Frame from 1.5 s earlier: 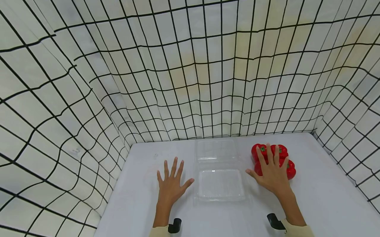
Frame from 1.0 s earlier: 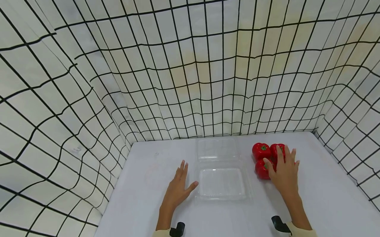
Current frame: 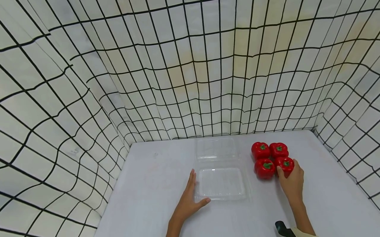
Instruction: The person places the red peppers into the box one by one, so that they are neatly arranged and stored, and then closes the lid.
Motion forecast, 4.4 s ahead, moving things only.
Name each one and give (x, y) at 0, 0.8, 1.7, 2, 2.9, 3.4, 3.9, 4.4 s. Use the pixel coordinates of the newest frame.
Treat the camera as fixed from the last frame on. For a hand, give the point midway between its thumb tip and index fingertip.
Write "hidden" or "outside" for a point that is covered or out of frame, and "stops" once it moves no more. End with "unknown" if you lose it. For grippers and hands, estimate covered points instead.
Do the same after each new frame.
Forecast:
red bell pepper: (284, 165) (285, 166) (292, 166) (293, 162) (257, 155) (233, 161) (218, 169) (210, 172)
right hand: (278, 163) (280, 165) (284, 163) (284, 159) (250, 155) (227, 162) (212, 169) (203, 170)

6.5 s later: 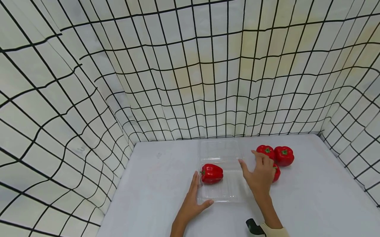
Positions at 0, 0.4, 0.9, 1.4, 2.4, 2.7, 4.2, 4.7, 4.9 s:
red bell pepper: (275, 172) (275, 172) (270, 171) (269, 171) (270, 168) (262, 165) (236, 166) (235, 169) (234, 170)
right hand: (238, 156) (263, 160) (263, 168) (261, 170) (260, 167) (253, 164) (230, 167) (227, 169) (226, 170)

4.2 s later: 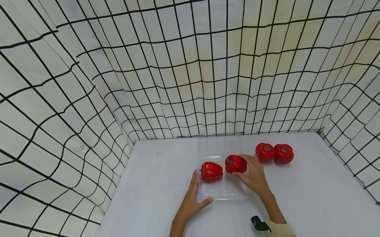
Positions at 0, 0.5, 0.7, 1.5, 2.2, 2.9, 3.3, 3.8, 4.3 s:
right hand: (229, 165) (227, 167) (226, 168) (225, 170) (226, 170) (227, 170) (228, 170) (249, 156) (279, 154)

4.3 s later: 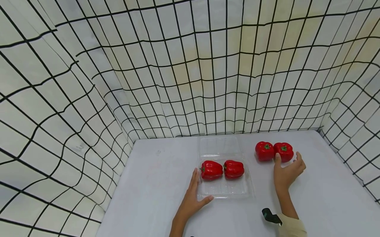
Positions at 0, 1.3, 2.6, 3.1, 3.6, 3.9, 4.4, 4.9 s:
red bell pepper: (284, 152) (288, 150) (282, 148) (269, 148) (250, 152) (238, 160) (223, 176) (216, 182)
right hand: (279, 152) (284, 152) (275, 148) (264, 148) (247, 152) (235, 159) (216, 174) (208, 180)

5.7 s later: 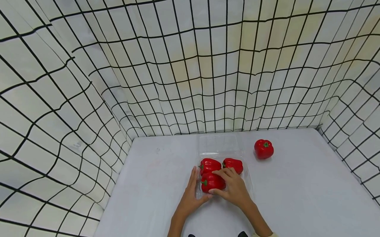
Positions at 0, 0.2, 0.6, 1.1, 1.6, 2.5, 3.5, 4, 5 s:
right hand: (204, 180) (204, 181) (203, 182) (204, 180) (205, 180) (208, 180) (250, 158) (261, 152) (257, 149)

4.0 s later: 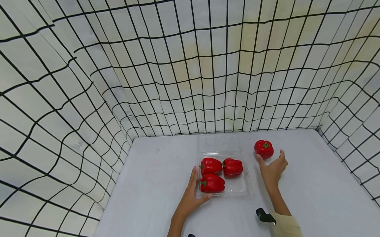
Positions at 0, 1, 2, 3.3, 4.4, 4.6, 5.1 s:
red bell pepper: (264, 149) (263, 148) (247, 160) (236, 182) stops
right hand: (261, 152) (258, 149) (242, 159) (228, 180) (234, 162) (237, 155) (241, 145)

